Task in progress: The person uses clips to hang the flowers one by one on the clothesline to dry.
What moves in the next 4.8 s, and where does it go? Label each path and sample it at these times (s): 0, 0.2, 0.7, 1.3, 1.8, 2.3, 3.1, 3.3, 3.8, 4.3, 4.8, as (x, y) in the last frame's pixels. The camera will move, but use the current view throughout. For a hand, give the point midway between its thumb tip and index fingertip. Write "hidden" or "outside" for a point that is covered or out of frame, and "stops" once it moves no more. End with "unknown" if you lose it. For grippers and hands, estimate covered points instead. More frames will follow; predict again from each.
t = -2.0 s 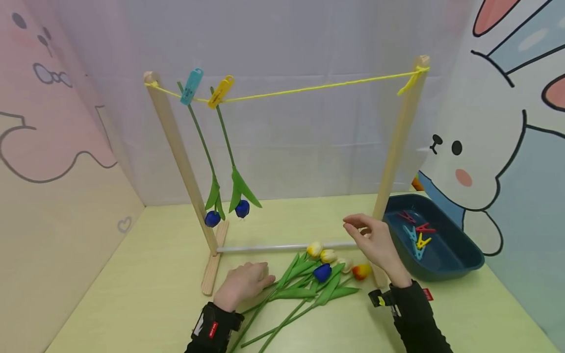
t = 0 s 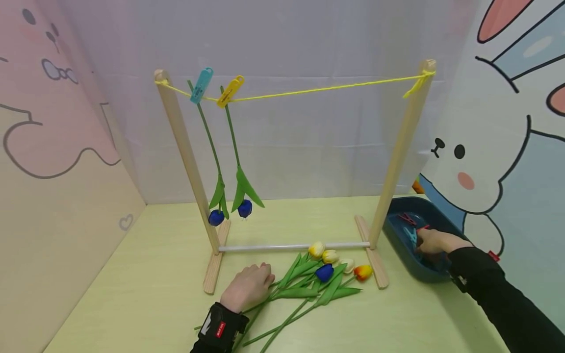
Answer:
yellow and white tulip: (280, 284) (280, 284) (280, 284) (280, 284) (280, 284) (280, 284) (277, 283) (275, 281) (276, 264) (276, 238) (272, 233)
light blue clothes clip: hidden hidden (425, 240) (403, 230) (392, 230) (395, 229) stops
left hand: (269, 281) (269, 281) (270, 281) (277, 279) (275, 298) (271, 301) (267, 296) (267, 294) (270, 277) (272, 249) (268, 240)

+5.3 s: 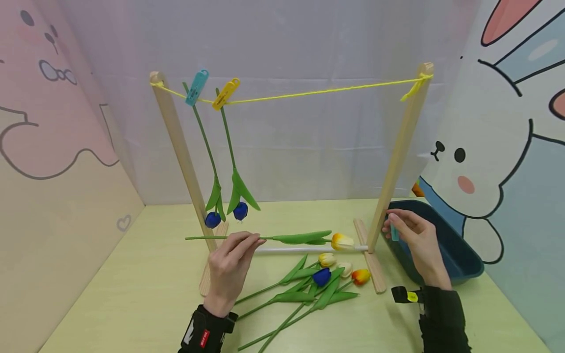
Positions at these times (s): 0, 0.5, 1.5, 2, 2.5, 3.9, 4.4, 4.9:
yellow and white tulip: (267, 237) (262, 230) (247, 232) (239, 230) (232, 231) (257, 209) (261, 196) (262, 186)
light blue clothes clip: (395, 232) (394, 233) (390, 232) (389, 233) (387, 233) (362, 192) (332, 161) (314, 138)
left hand: (261, 239) (252, 231) (225, 232) (223, 235) (226, 236) (253, 205) (258, 187) (262, 172)
right hand: (387, 216) (386, 216) (384, 217) (382, 217) (380, 217) (364, 188) (341, 162) (321, 136)

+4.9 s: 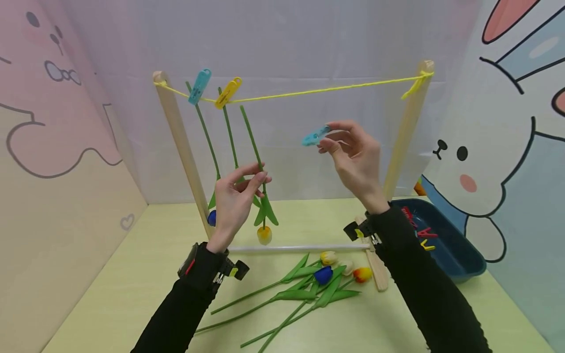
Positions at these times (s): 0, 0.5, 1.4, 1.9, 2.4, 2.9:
yellow and white tulip: (264, 184) (265, 175) (265, 165) stops
light blue clothes clip: (315, 136) (296, 111) (263, 87) (257, 90) stops
left hand: (264, 171) (265, 159) (265, 146) stops
right hand: (323, 135) (301, 107) (269, 75) (262, 76) stops

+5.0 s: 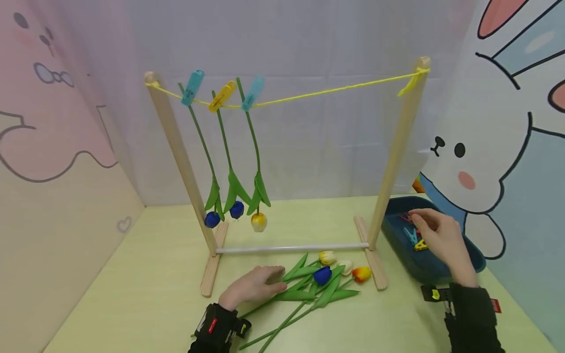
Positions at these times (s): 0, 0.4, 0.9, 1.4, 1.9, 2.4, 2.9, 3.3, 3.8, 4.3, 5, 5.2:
light blue clothes clip: (411, 235) (411, 235) (411, 235) (408, 236) (405, 235) (407, 214) (415, 213) (404, 213) (407, 216) (409, 216) (404, 217) (403, 216)
left hand: (286, 278) (286, 278) (285, 278) (285, 278) (285, 278) (285, 278) (285, 278) (282, 281) (279, 283) (275, 289) (267, 291) (266, 289)
right hand: (410, 214) (410, 220) (407, 231) (407, 236) (403, 236) (401, 208) (415, 201) (404, 197) (407, 201) stops

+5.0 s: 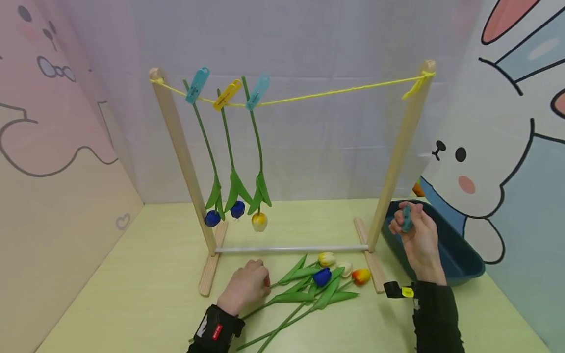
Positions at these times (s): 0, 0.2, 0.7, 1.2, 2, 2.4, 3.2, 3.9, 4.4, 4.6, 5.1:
yellow and white tulip: (279, 282) (277, 280) (277, 271) (276, 266) (277, 257) (279, 253) (276, 238) (267, 230) (258, 232) stops
left hand: (266, 292) (265, 290) (266, 279) (265, 273) (266, 266) (265, 262) (266, 245) (255, 228) (246, 229) (247, 226) (250, 226)

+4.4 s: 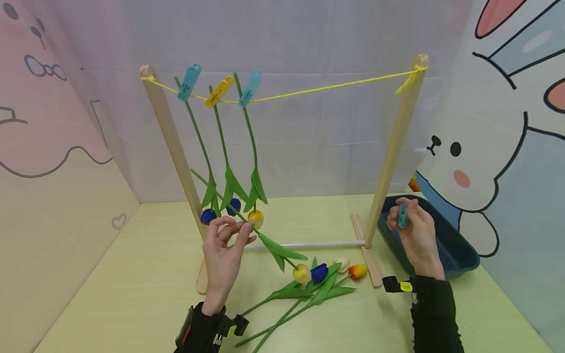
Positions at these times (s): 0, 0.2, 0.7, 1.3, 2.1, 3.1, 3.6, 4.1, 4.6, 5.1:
yellow and white tulip: (254, 229) (254, 229) (252, 227) (256, 229) (269, 217) (274, 192) (277, 181) (277, 174) (276, 165) (276, 163)
light blue clothes clip: (403, 216) (402, 214) (405, 211) (403, 206) (383, 191) (330, 129) (316, 112) (305, 93) (291, 84) (284, 84)
left hand: (242, 227) (243, 224) (246, 224) (255, 227) (263, 220) unknown
right hand: (402, 202) (401, 201) (403, 198) (402, 200) (387, 187) (335, 128) (321, 107) (313, 86) (301, 74) (292, 72)

